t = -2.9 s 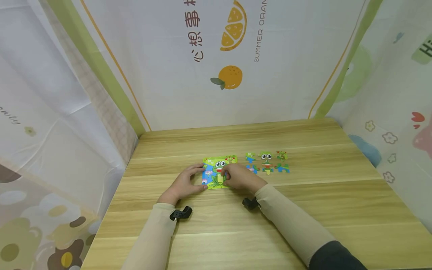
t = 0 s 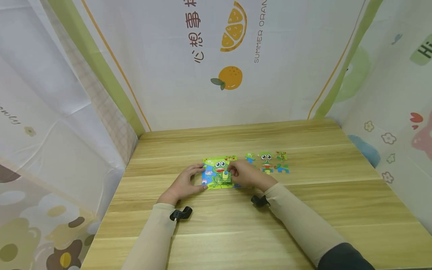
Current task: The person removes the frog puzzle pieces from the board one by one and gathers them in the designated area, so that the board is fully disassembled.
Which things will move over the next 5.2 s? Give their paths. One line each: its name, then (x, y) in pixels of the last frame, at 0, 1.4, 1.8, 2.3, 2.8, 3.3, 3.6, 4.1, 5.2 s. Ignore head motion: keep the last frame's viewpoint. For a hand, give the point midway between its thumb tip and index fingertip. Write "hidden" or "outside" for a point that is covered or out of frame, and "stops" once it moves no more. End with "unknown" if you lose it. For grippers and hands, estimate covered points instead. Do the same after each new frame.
frog belly puzzle piece: (226, 177) (257, 174) (265, 178) (267, 181) stops
right hand: (228, 176) (261, 173) (269, 176) (271, 180) (272, 180) (272, 180) (272, 179) (255, 175) (232, 179)

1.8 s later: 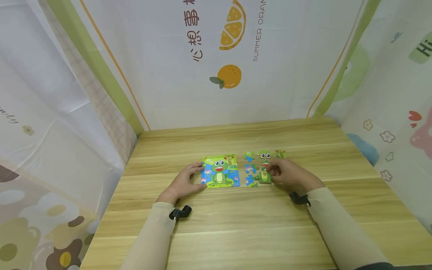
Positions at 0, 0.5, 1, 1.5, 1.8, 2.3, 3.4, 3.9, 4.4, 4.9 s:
right hand: (268, 175) (271, 178) (271, 179) (271, 179) (271, 178) (254, 173) (231, 177) stops

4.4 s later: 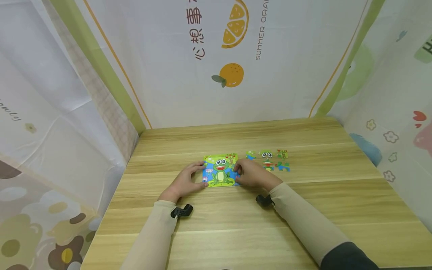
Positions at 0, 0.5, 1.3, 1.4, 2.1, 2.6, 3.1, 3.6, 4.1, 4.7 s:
blue and green corner puzzle piece: (232, 177) (232, 176) (234, 176) (234, 176) (252, 172) (270, 172) (282, 173) (286, 176) stops
right hand: (232, 177) (232, 176) (235, 172) (236, 172) (254, 169) (271, 169) (284, 171) (288, 174) stops

